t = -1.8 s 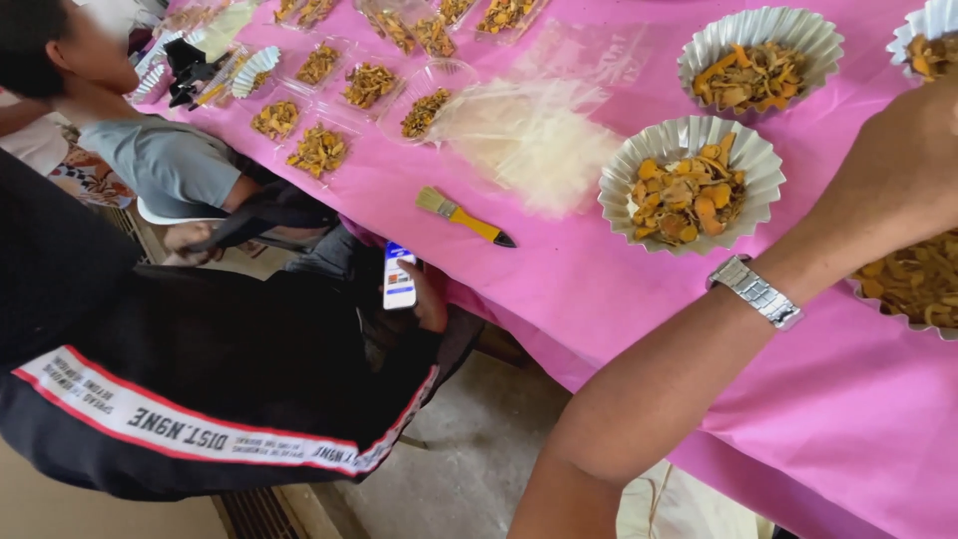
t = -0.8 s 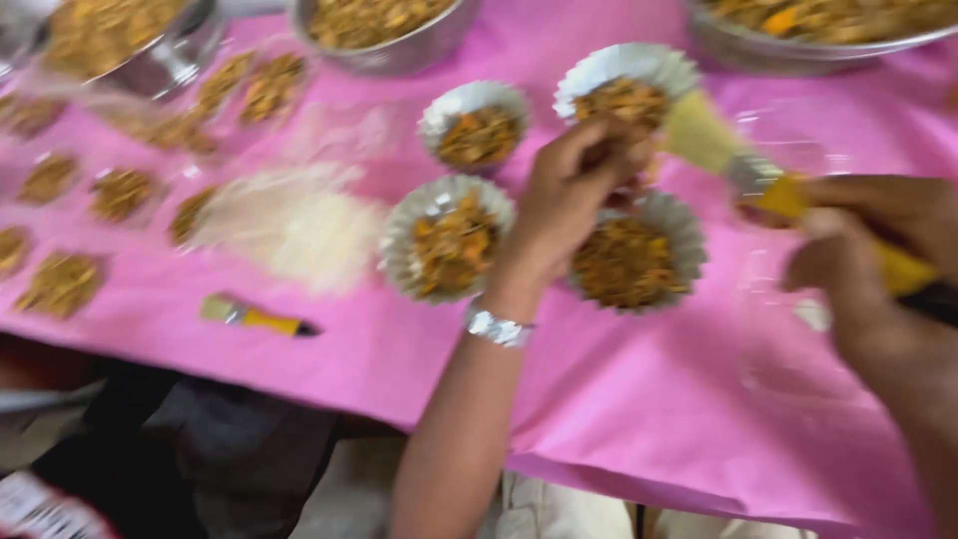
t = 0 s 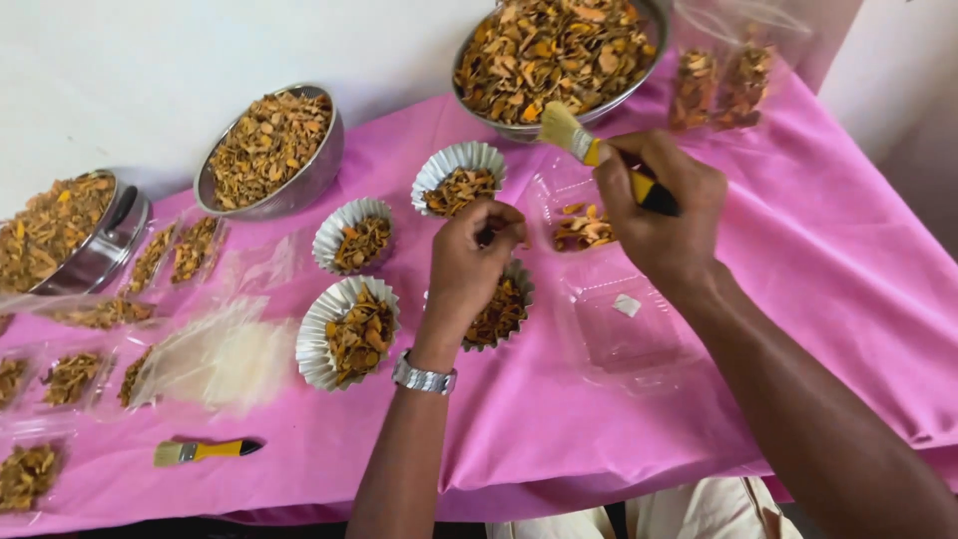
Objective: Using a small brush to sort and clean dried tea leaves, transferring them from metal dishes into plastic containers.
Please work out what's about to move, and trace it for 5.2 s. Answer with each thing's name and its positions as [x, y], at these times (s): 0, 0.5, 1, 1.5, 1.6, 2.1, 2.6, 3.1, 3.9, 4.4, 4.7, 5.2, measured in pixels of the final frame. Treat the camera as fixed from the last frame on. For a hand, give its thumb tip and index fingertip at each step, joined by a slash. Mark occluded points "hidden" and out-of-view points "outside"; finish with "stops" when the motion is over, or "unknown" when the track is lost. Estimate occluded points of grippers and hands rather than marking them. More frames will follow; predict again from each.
small brush with yellow and black handle: [606, 157] [604, 169] [589, 182] [567, 205] [565, 206] [541, 237] [544, 252] [592, 180] [601, 175] [602, 175] [570, 204] [549, 235]
left hand: [524, 230]/[526, 225] [525, 231]/[536, 227] [511, 312]/[511, 309] [483, 296]/[492, 289] [478, 300]/[493, 289] [467, 224]/[476, 215] [458, 232]/[464, 224] [505, 217]/[516, 214] [464, 284]/[481, 295] [451, 309]/[472, 313] [479, 297]/[466, 304] [477, 253]/[483, 245]
right hand: [607, 155]/[603, 154] [606, 161]/[602, 169] [586, 177]/[589, 180] [563, 197]/[562, 202] [560, 201]/[557, 206] [533, 231]/[525, 223] [537, 249]/[537, 245] [590, 173]/[589, 182] [602, 165]/[599, 176] [600, 167]/[595, 176] [569, 204]/[563, 202] [534, 230]/[533, 224]

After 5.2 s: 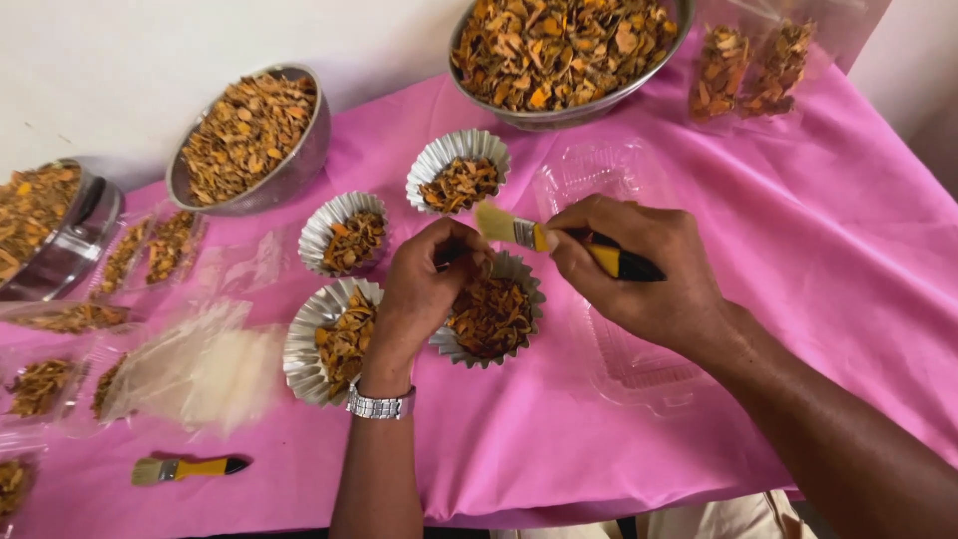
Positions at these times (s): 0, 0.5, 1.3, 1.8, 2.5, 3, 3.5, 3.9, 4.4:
small brush with yellow and black handle: [569, 244] [552, 276] [557, 260] [600, 202] [628, 175] [617, 183] [608, 195] [565, 259] [544, 281]
left hand: [480, 257]/[487, 249] [458, 245]/[455, 233] [454, 240]/[454, 230] [465, 235]/[467, 228] [488, 277]/[498, 277] [449, 317]/[451, 302] [453, 317]/[451, 321] [458, 285]/[459, 291] [446, 282]/[449, 289]
right hand: [551, 239]/[550, 232] [539, 275]/[533, 273] [545, 263]/[541, 252] [590, 195]/[591, 195] [621, 170]/[622, 169] [608, 175]/[611, 181] [595, 193]/[600, 191] [552, 252]/[550, 257] [534, 279]/[531, 278]

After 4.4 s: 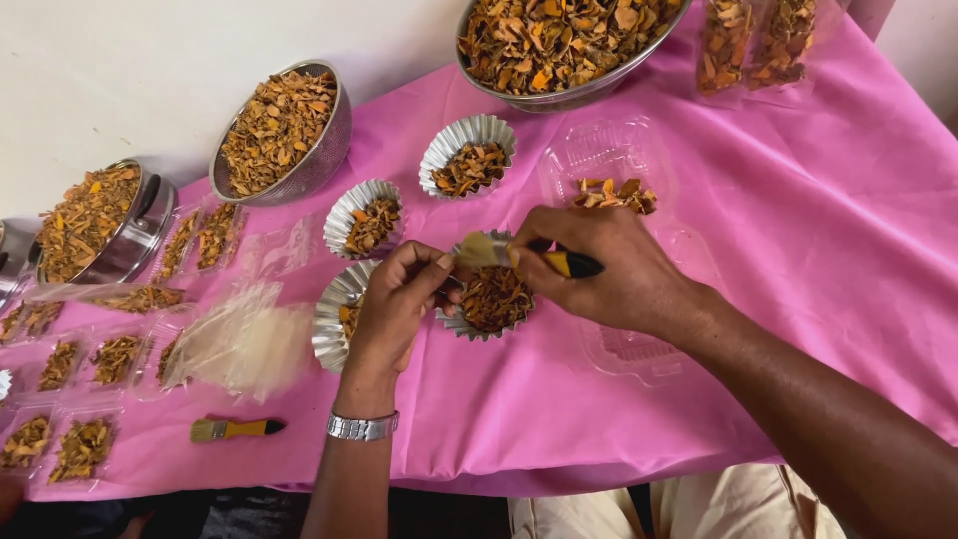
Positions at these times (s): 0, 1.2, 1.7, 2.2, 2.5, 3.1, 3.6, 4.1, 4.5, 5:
small brush with yellow and black handle: [528, 256] [592, 158] [610, 140] [588, 163] [562, 197] [534, 231] [570, 183] [611, 138] [602, 149] [597, 157]
left hand: [447, 261]/[451, 268] [501, 232]/[499, 215] [484, 241]/[499, 249] [476, 288]/[483, 297] [471, 284]/[471, 290] [456, 226]/[461, 212] [453, 238]/[459, 227] [581, 164]/[594, 182] [485, 280]/[494, 272] [480, 285]/[482, 276]
right hand: [519, 254]/[517, 254] [591, 166]/[584, 157] [613, 134]/[611, 142] [585, 157]/[586, 158] [554, 193]/[556, 191] [522, 222]/[521, 224] [564, 180]/[557, 175] [615, 135]/[609, 136] [598, 143]/[597, 142] [587, 153]/[588, 149]

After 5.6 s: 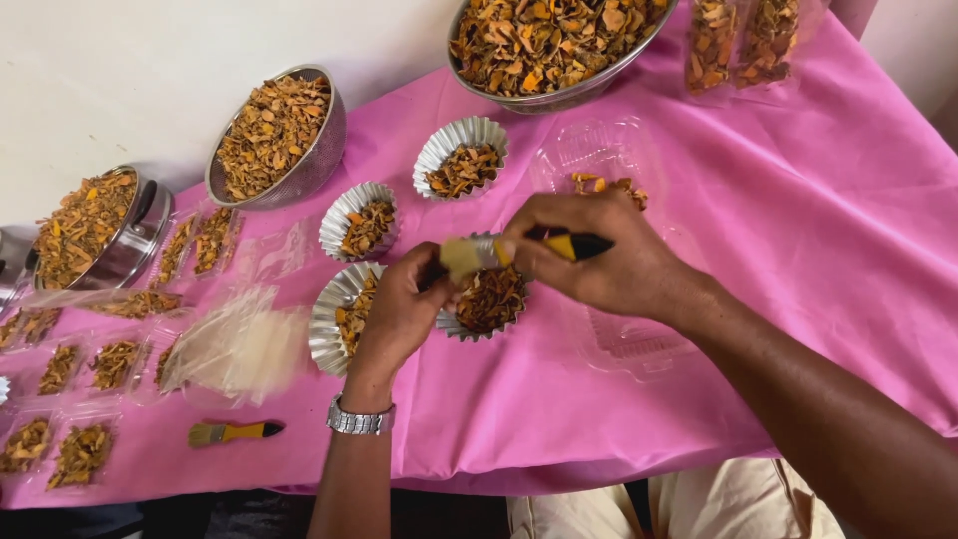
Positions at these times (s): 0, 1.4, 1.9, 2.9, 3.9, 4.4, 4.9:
small brush with yellow and black handle: [525, 250] [505, 271] [567, 172] [581, 161] [533, 230] [522, 248] [529, 239]
left hand: [456, 281]/[465, 269] [430, 250]/[437, 265] [459, 228]/[462, 244] [488, 287]/[500, 265] [450, 284]/[457, 270] [439, 273]/[443, 261] [452, 267]/[457, 255]
right hand: [513, 252]/[507, 249] [494, 275]/[496, 270] [563, 186]/[558, 170] [574, 155]/[575, 156] [517, 220]/[519, 225] [506, 240]/[506, 247] [520, 237]/[517, 232]

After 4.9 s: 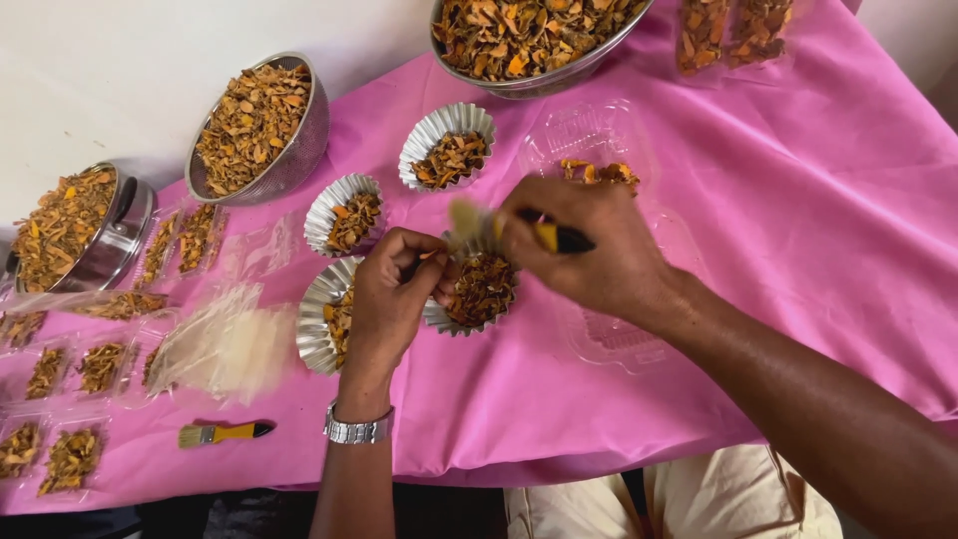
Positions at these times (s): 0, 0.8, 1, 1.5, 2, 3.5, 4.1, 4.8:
small brush with yellow and black handle: [519, 231] [587, 126] [573, 142] [568, 148] [547, 169] [502, 262] [531, 221] [588, 125]
left hand: [441, 261]/[447, 248] [471, 242]/[485, 244] [448, 297]/[451, 288] [431, 302]/[444, 314] [454, 290]/[452, 280] [433, 269]/[435, 249] [433, 262]/[435, 244] [541, 184]/[563, 173]
right hand: [510, 229]/[507, 224] [593, 120]/[587, 129] [574, 131]/[573, 138] [571, 141]/[565, 144] [544, 168]/[541, 170] [486, 267]/[487, 259] [516, 217]/[511, 222] [584, 115]/[578, 118]

